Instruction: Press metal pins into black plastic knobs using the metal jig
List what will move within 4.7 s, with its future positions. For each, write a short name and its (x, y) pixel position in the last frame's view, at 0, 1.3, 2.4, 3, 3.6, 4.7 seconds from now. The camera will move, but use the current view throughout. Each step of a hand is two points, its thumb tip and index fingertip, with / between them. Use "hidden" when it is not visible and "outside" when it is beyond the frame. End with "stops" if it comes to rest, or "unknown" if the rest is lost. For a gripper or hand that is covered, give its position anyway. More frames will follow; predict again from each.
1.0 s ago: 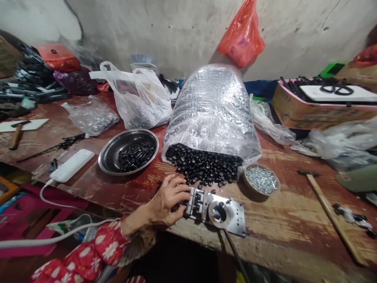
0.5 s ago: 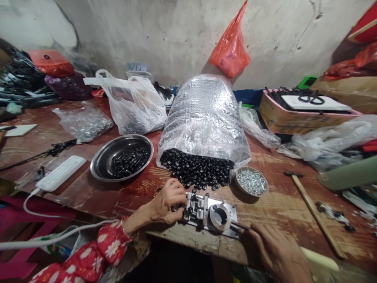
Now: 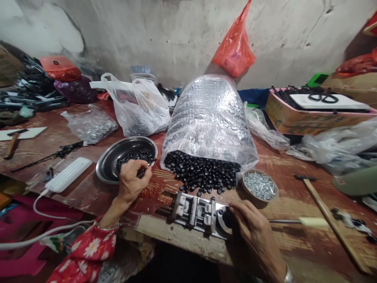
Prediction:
left hand: (149, 169)/(149, 171) (176, 184)/(179, 183) (182, 215)/(187, 215) (183, 213)/(188, 213) (173, 184)/(179, 183) (182, 192)/(185, 191)
right hand: (234, 210)/(228, 206) (210, 213)/(207, 209) (206, 219)/(204, 218) (206, 218)/(205, 223) (202, 192)/(197, 193) (209, 204)/(205, 203)

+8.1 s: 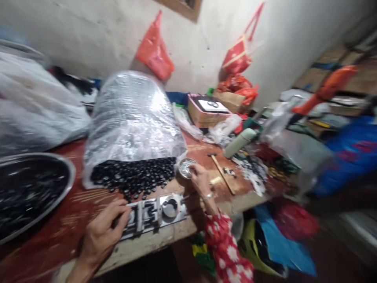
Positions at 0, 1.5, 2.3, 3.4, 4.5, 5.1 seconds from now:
left hand: (124, 214)/(126, 211) (114, 227)/(119, 221) (127, 217)/(132, 212) (145, 224)/(145, 218) (142, 203)/(142, 202) (147, 196)/(144, 201)
right hand: (187, 167)/(188, 165) (146, 208)/(137, 210) (146, 207)/(138, 209) (163, 212)/(155, 213) (172, 212)/(169, 212) (172, 211)/(170, 212)

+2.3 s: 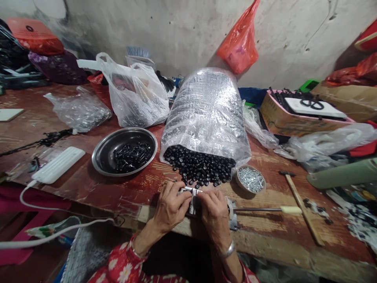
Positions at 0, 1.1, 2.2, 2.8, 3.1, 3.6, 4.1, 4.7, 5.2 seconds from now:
left hand: (188, 197)/(192, 195) (200, 211)/(201, 207) (201, 192)/(201, 191) (203, 187)/(199, 190) (201, 181)/(200, 184) (204, 187)/(201, 189) (205, 180)/(204, 184) (190, 195)/(189, 199) (185, 204)/(190, 204)
right hand: (204, 197)/(197, 195) (220, 211)/(214, 208) (228, 216)/(226, 215) (228, 216)/(226, 215) (229, 215)/(228, 214) (227, 213)/(225, 212) (228, 213)/(226, 212) (205, 199)/(200, 198) (204, 199)/(197, 195)

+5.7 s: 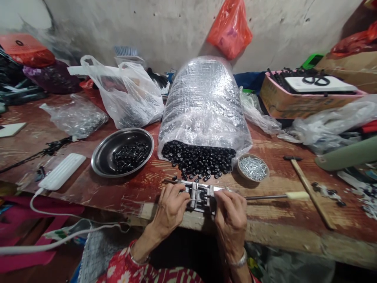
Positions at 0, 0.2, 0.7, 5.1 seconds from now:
left hand: (186, 198)/(189, 199) (185, 198)/(189, 198) (182, 194)/(187, 188) (189, 205)/(188, 177)
right hand: (220, 200)/(215, 193) (227, 202)/(223, 195) (258, 198)/(263, 191) unknown

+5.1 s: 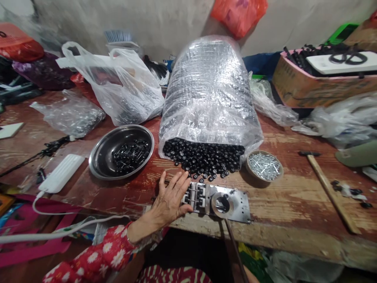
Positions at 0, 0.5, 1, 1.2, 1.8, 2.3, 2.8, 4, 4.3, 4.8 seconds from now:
metal jig lever with cream handle: hidden hidden hidden (298, 241) (294, 224) (286, 200) stops
black knob and pin assembly: (197, 197) (197, 197) (197, 197) (200, 198) (135, 160) hidden hidden hidden hidden hidden
left hand: (194, 210)/(192, 179) (191, 204)/(191, 184) (189, 202)/(194, 198) (192, 201)/(196, 199) (142, 158)/(139, 153) (182, 176)/(182, 176) (182, 174)/(184, 174) (186, 200)/(190, 198) (187, 201)/(191, 199) (183, 186)/(186, 186)

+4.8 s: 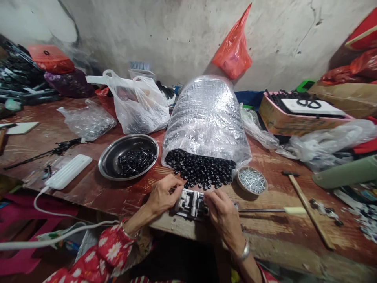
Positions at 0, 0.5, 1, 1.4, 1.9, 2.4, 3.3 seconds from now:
left hand: (183, 190)/(184, 191) (187, 185)/(185, 185) (183, 179)/(183, 181) (182, 191)/(188, 191) (185, 196)/(189, 197) stops
right hand: (207, 200)/(203, 200) (195, 183)/(193, 186) (207, 188)/(207, 188) (209, 200)/(204, 198) (208, 201)/(205, 201) (207, 199)/(205, 201) (215, 194)/(214, 199)

